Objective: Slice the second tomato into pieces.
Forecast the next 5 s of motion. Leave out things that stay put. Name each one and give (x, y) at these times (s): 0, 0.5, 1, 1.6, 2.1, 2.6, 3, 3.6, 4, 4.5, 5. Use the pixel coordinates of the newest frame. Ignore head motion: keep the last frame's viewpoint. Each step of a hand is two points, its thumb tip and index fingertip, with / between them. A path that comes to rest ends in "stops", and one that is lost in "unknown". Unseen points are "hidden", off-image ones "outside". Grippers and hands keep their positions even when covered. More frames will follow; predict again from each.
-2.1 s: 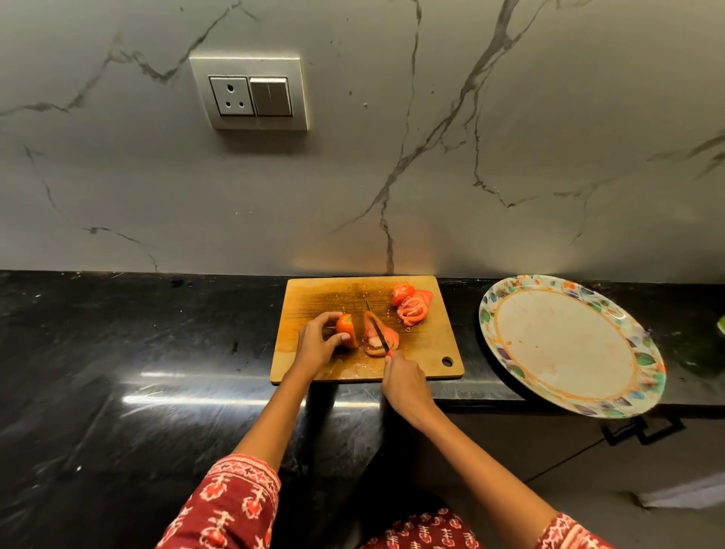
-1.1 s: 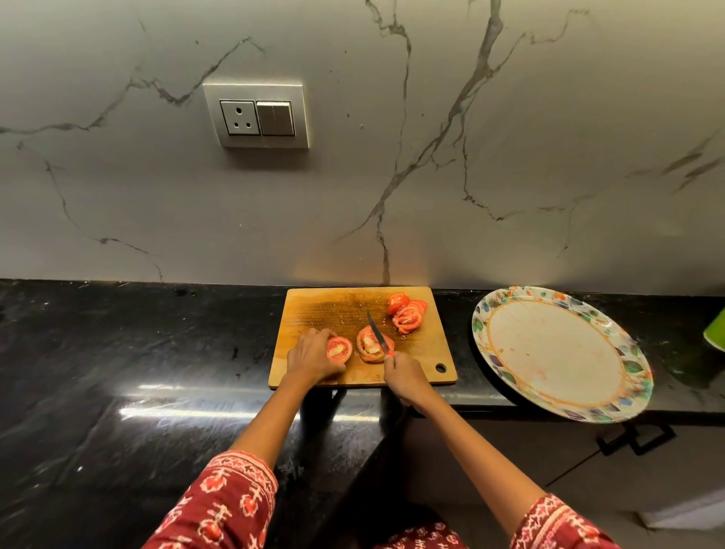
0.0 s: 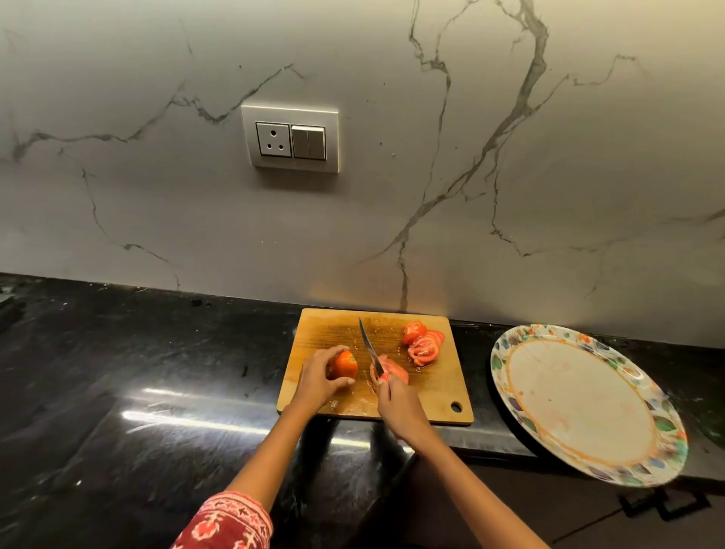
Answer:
red-handled knife: (373, 352) (368, 362) (370, 366) (365, 354) (362, 358) (359, 354) (362, 360) (358, 361) (359, 365) stops
left hand: (355, 382)/(349, 348) (366, 376)/(356, 349) (364, 375)/(357, 348) (362, 377)/(355, 349) (360, 374)/(353, 350) (358, 372)/(349, 348) (360, 370)/(352, 348) (352, 360)/(349, 348) (355, 364)/(350, 347) stops
right hand: (382, 376)/(375, 387) (376, 384)/(375, 390) (378, 385)/(381, 384) (372, 375)/(376, 372) (367, 376)/(371, 378) (366, 376)/(368, 376) (369, 384)/(371, 384) stops

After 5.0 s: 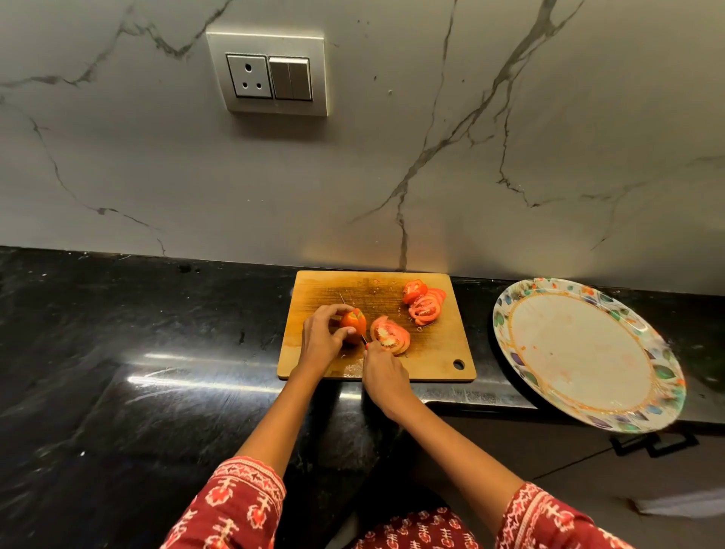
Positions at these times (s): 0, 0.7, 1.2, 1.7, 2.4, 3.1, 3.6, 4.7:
red-handled knife: (358, 329) (366, 353) (382, 330) (378, 331) (375, 329) (372, 329) (367, 325) (361, 325)
left hand: (353, 330)/(352, 310) (350, 333)/(353, 315) (366, 336)/(363, 312) (368, 336)/(361, 316) (366, 338)/(359, 315) (367, 339)/(361, 318) (366, 341)/(359, 321) (357, 336)/(350, 319)
right hand: (372, 351)/(371, 349) (381, 374)/(380, 367) (388, 354)/(389, 359) (386, 353)/(387, 358) (384, 350)/(386, 352) (378, 348)/(379, 351) (375, 346)/(376, 350) (367, 348)/(370, 351)

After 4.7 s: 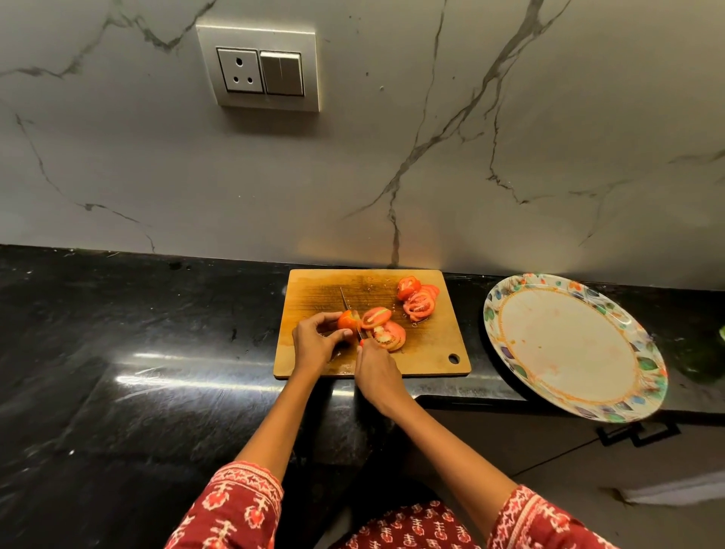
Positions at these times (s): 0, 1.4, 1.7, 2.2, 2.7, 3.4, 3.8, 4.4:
red-handled knife: (353, 320) (358, 343) (364, 353) (366, 320) (365, 319) (366, 321) (364, 320) (361, 315)
right hand: (360, 343)/(363, 346) (368, 358)/(368, 354) (375, 370)/(377, 375) (375, 345)/(376, 354) (374, 341)/(376, 350) (373, 339)/(376, 345) (373, 339)/(376, 344) (368, 333)/(370, 335)

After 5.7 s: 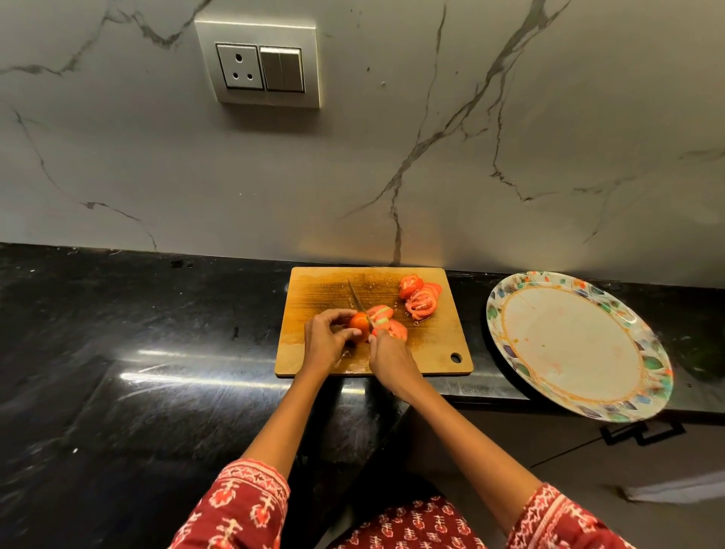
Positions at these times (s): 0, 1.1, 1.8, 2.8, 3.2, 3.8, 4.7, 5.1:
red-handled knife: (362, 311) (360, 327) (353, 320) (361, 349) (363, 346) (370, 345) (381, 336) (382, 334)
partly sliced tomato: (359, 324) (356, 321) (353, 323) (348, 323) (354, 321) (349, 325) (360, 333) (350, 341)
left hand: (360, 332)/(356, 314) (355, 328)/(351, 313) (351, 329)/(348, 314) (353, 325)/(346, 305) (359, 331)/(355, 308) (356, 332)/(349, 310) (373, 351)/(355, 308) (366, 355)/(347, 320)
right hand: (370, 334)/(371, 337) (367, 346)/(368, 356) (362, 342)/(366, 341) (372, 366)/(373, 360) (373, 361)/(371, 354) (383, 368)/(385, 366) (398, 361)/(404, 360) (397, 356)/(396, 365)

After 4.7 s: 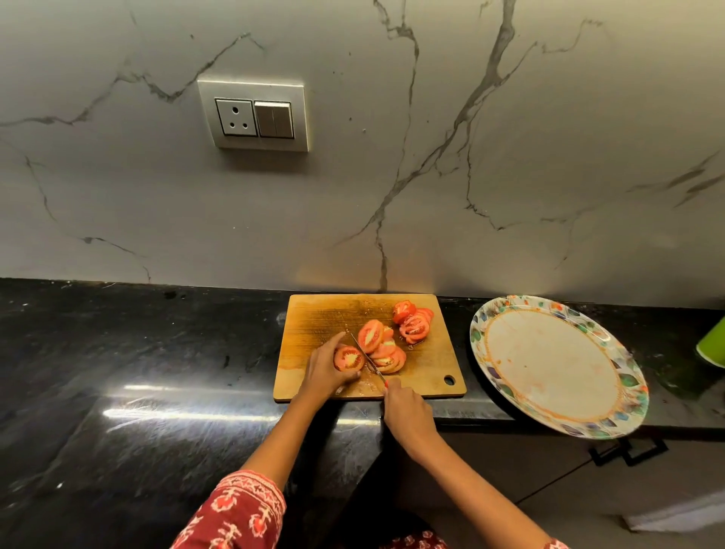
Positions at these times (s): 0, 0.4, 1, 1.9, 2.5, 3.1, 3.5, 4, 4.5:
red-handled knife: (368, 361) (370, 358) (402, 323) (377, 332) (389, 326) (385, 326) (365, 326) (367, 327) (365, 352)
partly sliced tomato: (348, 359) (339, 366) (353, 355) (346, 356) (347, 360) (345, 336) (352, 351) stops
left hand: (361, 376)/(343, 334) (354, 380)/(336, 346) (362, 368)/(348, 327) (357, 355)/(339, 329) (332, 366)/(362, 349) (354, 356)/(343, 328) (363, 371)/(353, 340) (357, 364)/(352, 337) (358, 361)/(347, 331)
right hand: (385, 384)/(391, 384) (384, 380)/(383, 390) (405, 341)/(397, 357) (383, 356)/(382, 372) (393, 349)/(389, 365) (386, 347)/(382, 359) (357, 351)/(355, 346) (368, 346)/(363, 358) (373, 376)/(370, 388)

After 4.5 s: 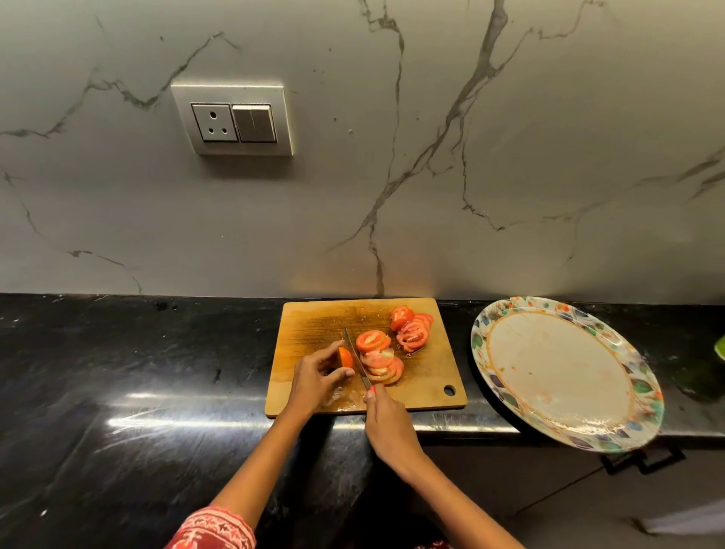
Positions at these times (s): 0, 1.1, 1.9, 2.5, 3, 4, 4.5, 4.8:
red-handled knife: (359, 364) (353, 359) (363, 377) (355, 363) (350, 354) (354, 372) (356, 380) (356, 392)
left hand: (352, 373)/(341, 341) (352, 374)/(343, 345) (348, 378)/(341, 348) (349, 376)/(342, 350) (351, 376)/(344, 351) (348, 373)/(341, 350) (348, 375)/(341, 352) (339, 375)/(333, 354)
right hand: (367, 390)/(365, 403) (364, 380)/(366, 382) (372, 391)/(375, 393) (365, 385)/(367, 387) (360, 377)/(364, 376) (362, 392)/(367, 390) (365, 400)/(367, 386) (366, 410)/(369, 400)

